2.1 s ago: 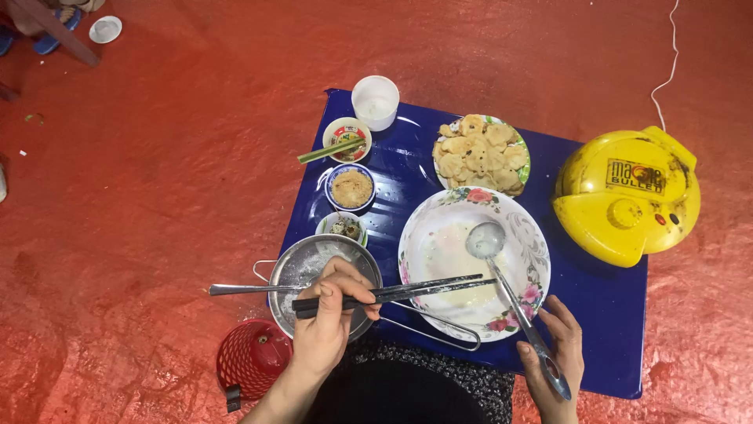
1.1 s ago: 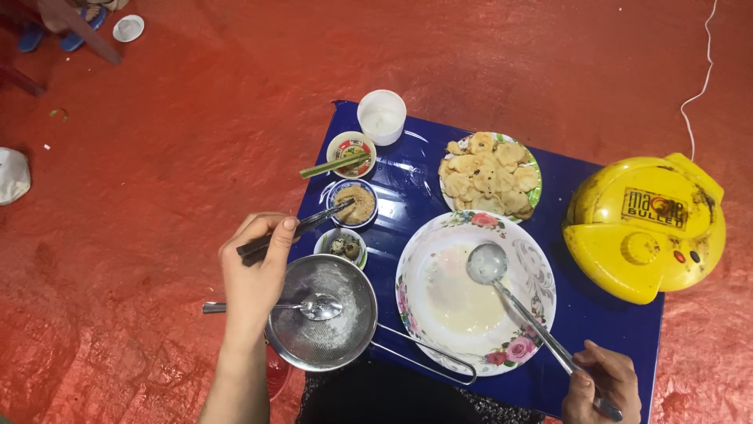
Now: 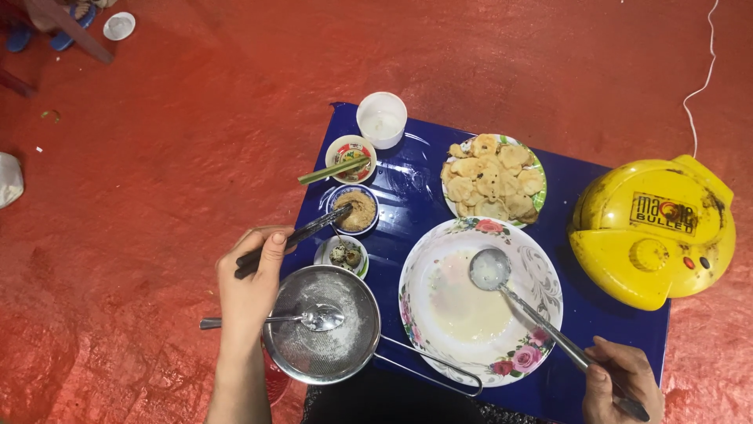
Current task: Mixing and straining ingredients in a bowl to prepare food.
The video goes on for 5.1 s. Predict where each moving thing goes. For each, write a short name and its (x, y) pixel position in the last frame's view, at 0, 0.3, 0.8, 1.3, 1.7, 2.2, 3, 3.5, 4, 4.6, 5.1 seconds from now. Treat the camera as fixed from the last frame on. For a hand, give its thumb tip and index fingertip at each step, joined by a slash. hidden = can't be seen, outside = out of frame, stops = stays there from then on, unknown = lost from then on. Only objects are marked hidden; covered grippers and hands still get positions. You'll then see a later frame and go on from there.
pair of black chopsticks: (296, 239) (302, 239) (301, 238) (286, 244) (375, 302) (419, 332) (420, 306) (411, 332) (421, 318) (417, 326) (416, 337)
long metal ladle: (551, 330) (551, 329) (553, 328) (551, 327) (561, 329) (565, 327) (575, 326) stops
left hand: (282, 231)/(293, 234) (289, 233)/(299, 233) (289, 231)/(298, 231) (256, 235)/(272, 235) (357, 298)/(370, 295) (424, 338)/(428, 336) (430, 319)/(433, 317) (434, 338)/(437, 333) (437, 337)/(436, 330) (438, 339)/(434, 333) (435, 352)/(432, 344)
right hand: (595, 364)/(600, 343) (595, 361)/(599, 343) (596, 358)/(594, 347) (597, 359)/(595, 345) (575, 359)/(571, 355) (565, 358)/(567, 351) (618, 342)/(609, 342) (651, 344)/(642, 331) (670, 361)/(654, 348) outside unknown

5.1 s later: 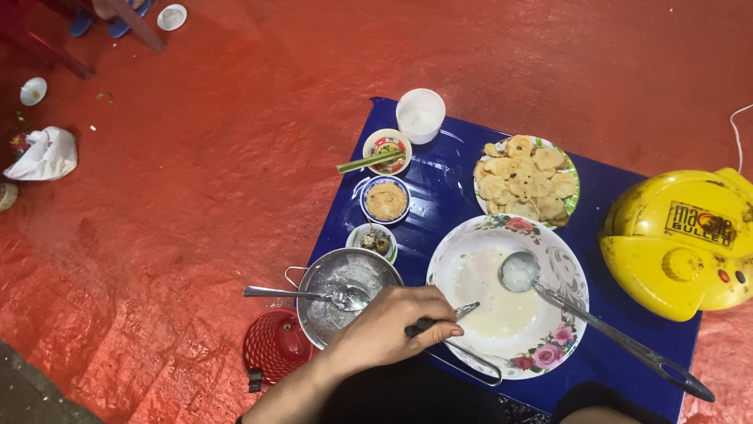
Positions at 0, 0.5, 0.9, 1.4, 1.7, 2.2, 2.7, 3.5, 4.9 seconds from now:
pair of black chopsticks: (442, 319) (442, 321) (427, 309) (447, 311) (439, 303) (430, 324) (436, 291) (449, 317) (414, 310)
long metal ladle: (600, 326) (600, 326) (600, 326) (600, 326) (600, 326) (601, 318) (598, 316) (563, 295) (594, 308)
left hand: (461, 334)/(457, 328) (462, 334)/(460, 328) (454, 321)/(452, 317) (466, 324)/(464, 320) (459, 321)/(454, 316) (456, 335)/(456, 332) (453, 314)/(450, 313) (461, 332)/(461, 328) (440, 322)/(434, 318)

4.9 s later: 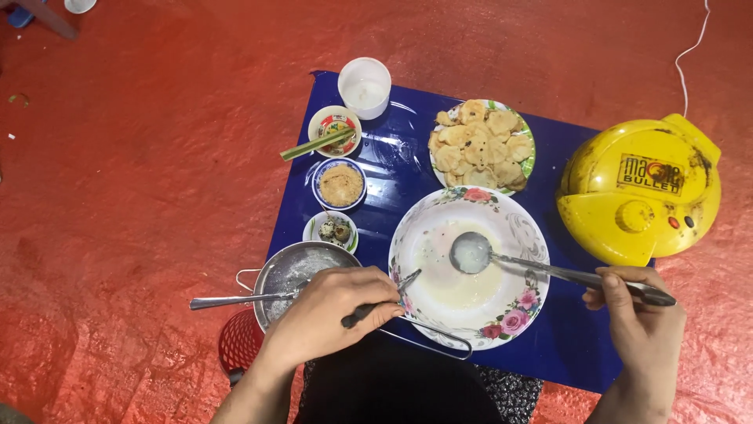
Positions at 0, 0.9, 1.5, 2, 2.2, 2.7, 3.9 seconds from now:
pair of black chopsticks: (381, 298) (381, 287) (397, 270) (384, 264) (401, 244) (407, 220) (424, 227)
long metal ladle: (560, 272) (573, 268) stops
left hand: (405, 312)/(400, 307) (399, 297)/(401, 292) (410, 274)/(414, 270) (403, 266)/(404, 268) (401, 226)/(402, 240) (390, 175)/(391, 185) (214, 296)/(211, 287)
right hand: (610, 275)/(606, 272) (697, 285)/(683, 295) (685, 296)/(678, 304) (656, 283)/(659, 287) (638, 294)/(635, 294) (638, 297)/(632, 299) (416, 325)/(396, 299)

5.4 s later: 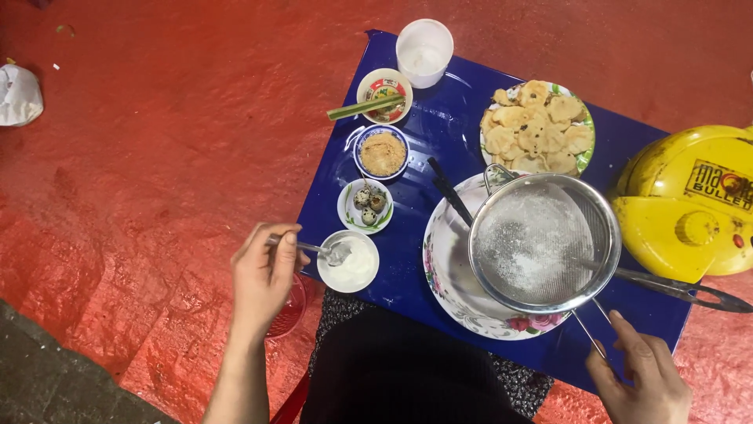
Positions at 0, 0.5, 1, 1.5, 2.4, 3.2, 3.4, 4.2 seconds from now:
metal mesh strainer: (545, 243) (541, 242) (539, 249) (546, 249) (547, 244) (557, 239) (553, 235) (561, 236)
metal spoon: (312, 247) (291, 247) (464, 250) (444, 235) (445, 227) (452, 219) (466, 256) (456, 250)
left hand: (292, 237)/(297, 231) (241, 220)/(254, 220) (424, 289)/(439, 276) (433, 246)/(441, 248) (425, 224)/(437, 229) (423, 222)/(433, 228) (447, 264)/(457, 257) (437, 264)/(447, 260)
right hand: (598, 339)/(615, 314) (593, 341)/(609, 314) (580, 346)/(589, 318) (581, 349)/(592, 320) (587, 338)/(601, 308) (592, 331)/(607, 302) (594, 328)/(610, 301) (599, 330)/(615, 301)

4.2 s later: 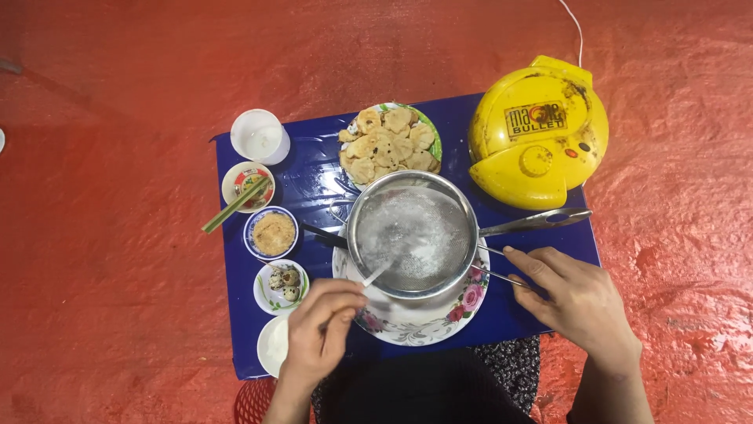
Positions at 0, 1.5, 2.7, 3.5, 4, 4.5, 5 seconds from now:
metal mesh strainer: (413, 234) (446, 218) (418, 242) (418, 243) (412, 244) (419, 241) (418, 243)
metal spoon: (372, 278) (228, 376) (306, 287) (346, 270) (377, 293) (382, 294) (384, 299)
left hand: (348, 306)/(358, 296) (188, 386)/(213, 389) (237, 322)/(263, 312) (326, 293)/(334, 280) (353, 320)/(358, 304) (356, 330)/(364, 316) (361, 336)/(368, 324)
right hand: (513, 279)/(508, 250) (540, 273)/(533, 242) (517, 288)/(511, 258) (519, 290)/(513, 262) (517, 290)/(511, 262) (522, 292)/(517, 261) (522, 292)/(517, 264)

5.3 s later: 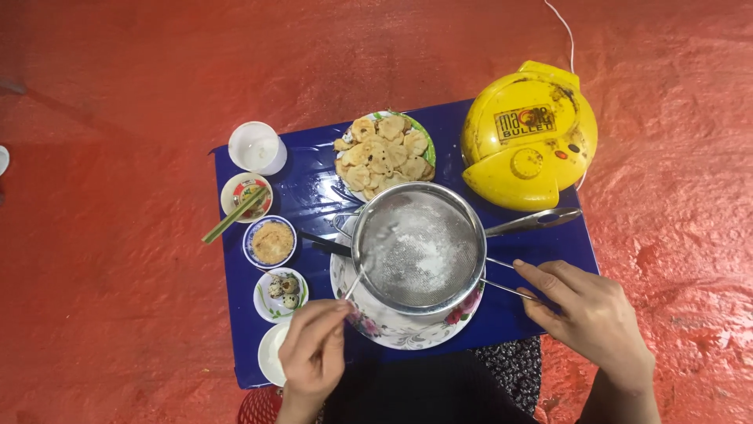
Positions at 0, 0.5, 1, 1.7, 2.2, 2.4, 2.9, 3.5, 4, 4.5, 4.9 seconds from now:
metal spoon: (356, 280) (363, 283) (357, 281) (366, 290) (370, 298) (369, 293) (381, 304) (365, 284) (361, 275) (361, 277) (364, 289)
left hand: (345, 324)/(350, 311) (350, 323)/(356, 308) (345, 325)/(353, 310) (354, 328)/(361, 311) (349, 318)/(358, 304) (346, 313)/(356, 298) (345, 329)/(357, 314) (348, 317)/(356, 300) (335, 310)/(344, 296) (340, 310)/(351, 296) (339, 315)/(349, 299)

